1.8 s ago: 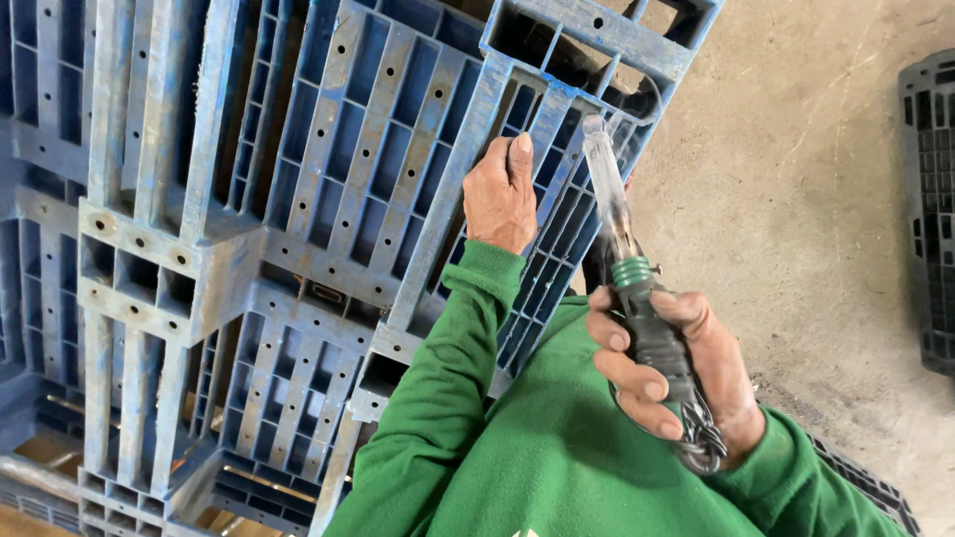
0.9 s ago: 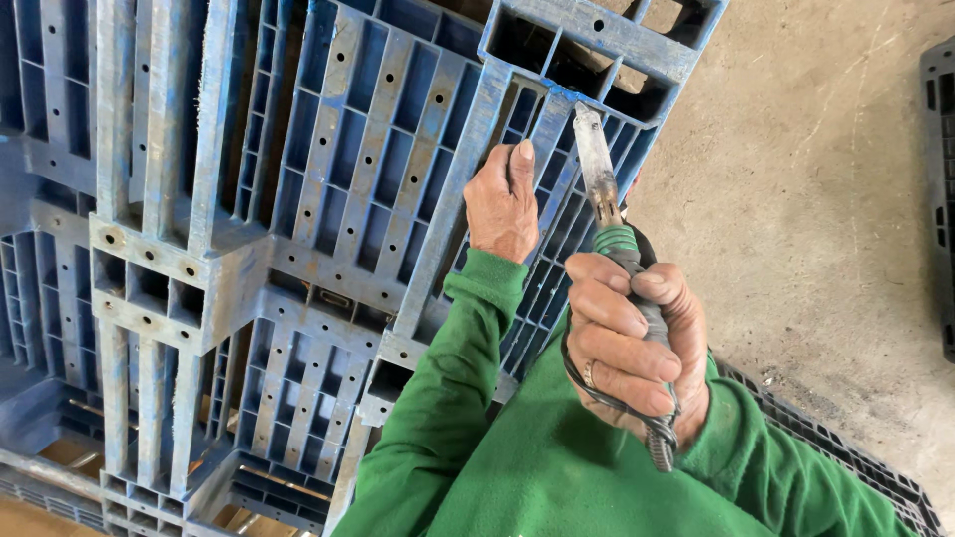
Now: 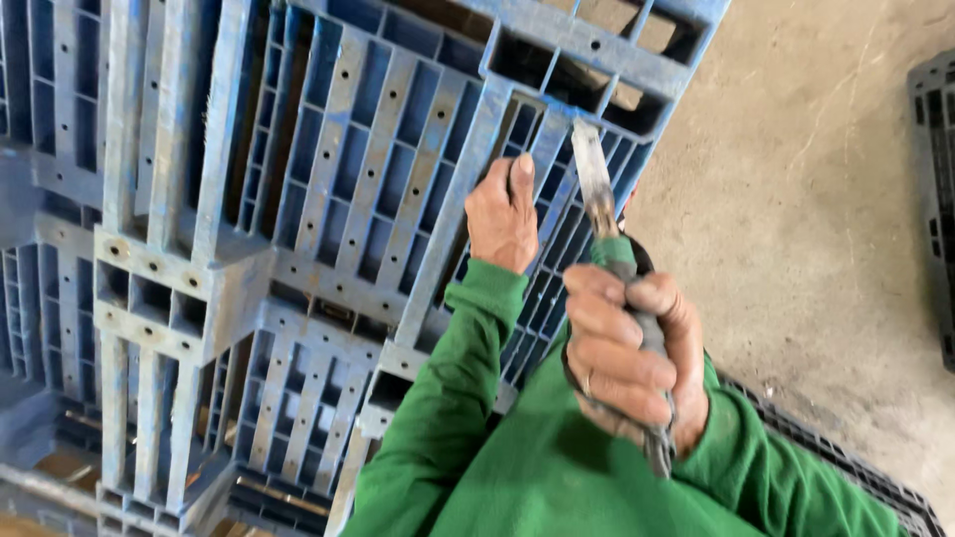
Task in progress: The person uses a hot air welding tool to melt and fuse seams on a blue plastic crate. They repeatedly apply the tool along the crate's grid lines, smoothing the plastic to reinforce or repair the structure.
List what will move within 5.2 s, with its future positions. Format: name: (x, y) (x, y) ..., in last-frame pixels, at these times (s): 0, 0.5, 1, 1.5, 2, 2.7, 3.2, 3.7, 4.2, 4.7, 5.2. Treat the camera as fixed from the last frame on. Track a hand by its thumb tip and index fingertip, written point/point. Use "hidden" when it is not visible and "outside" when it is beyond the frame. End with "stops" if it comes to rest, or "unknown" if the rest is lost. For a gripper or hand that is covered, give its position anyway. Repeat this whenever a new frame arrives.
plastic welding iron with green and black handle: (612, 249) (610, 231) (751, 279) (659, 271) (680, 244) (618, 162) (477, 365) (468, 321) (472, 278) (444, 236) (429, 221)
left hand: (524, 152)/(523, 167) (525, 152)/(523, 169) (522, 157)/(524, 172) (522, 155)/(523, 174) (524, 153)/(520, 178) (664, 213)/(658, 140) (534, 360)/(499, 347) (483, 371)/(464, 339) (472, 335)/(460, 287) (441, 282)/(444, 257) (426, 265)/(429, 272)
right hand: (637, 272)/(620, 291) (642, 272)/(627, 293) (717, 336)/(733, 301) (666, 319)/(680, 250) (685, 291)/(700, 220) (675, 206)/(680, 150) outside outside outside outside outside

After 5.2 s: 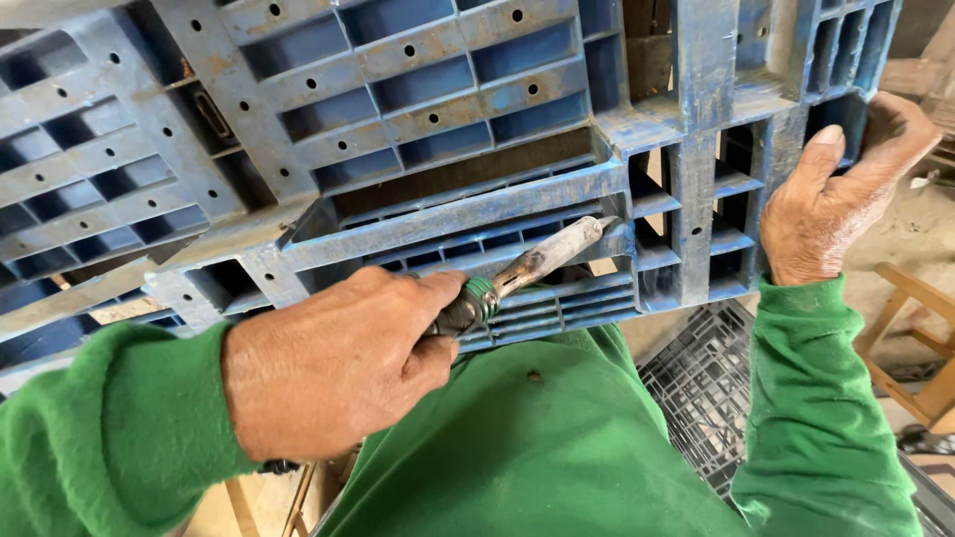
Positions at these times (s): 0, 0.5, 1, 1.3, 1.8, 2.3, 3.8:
plastic welding iron with green and black handle: (480, 295) (513, 306) (567, 378) (586, 393) (567, 381) (507, 315) (521, 309)
left hand: (447, 350)/(434, 336) (473, 358)/(427, 358) (545, 430)/(495, 418) (566, 439)/(519, 425) (546, 423)/(496, 417) (484, 358)/(435, 336) (492, 368)/(447, 364)
right hand: (835, 147)/(868, 113) (837, 146)/(873, 113) (816, 137)/(851, 77) (815, 137)/(840, 87) (812, 128)/(834, 84) (825, 125)/(844, 79) (820, 139)/(840, 89)

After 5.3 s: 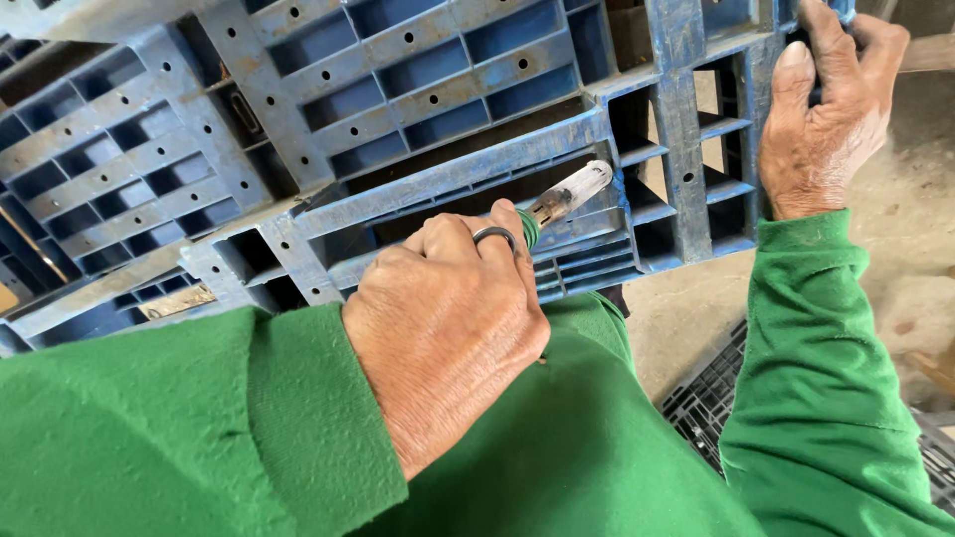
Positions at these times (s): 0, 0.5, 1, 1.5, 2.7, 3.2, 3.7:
plastic welding iron with green and black handle: (525, 228) (563, 238) (542, 228) (521, 226) (472, 214) (500, 208) (495, 201)
left hand: (460, 292)/(504, 202) (499, 296)/(536, 218) (507, 303)/(509, 224) (480, 324)/(478, 291) (416, 262)/(416, 205) (447, 284)/(427, 269) (441, 274)/(418, 257)

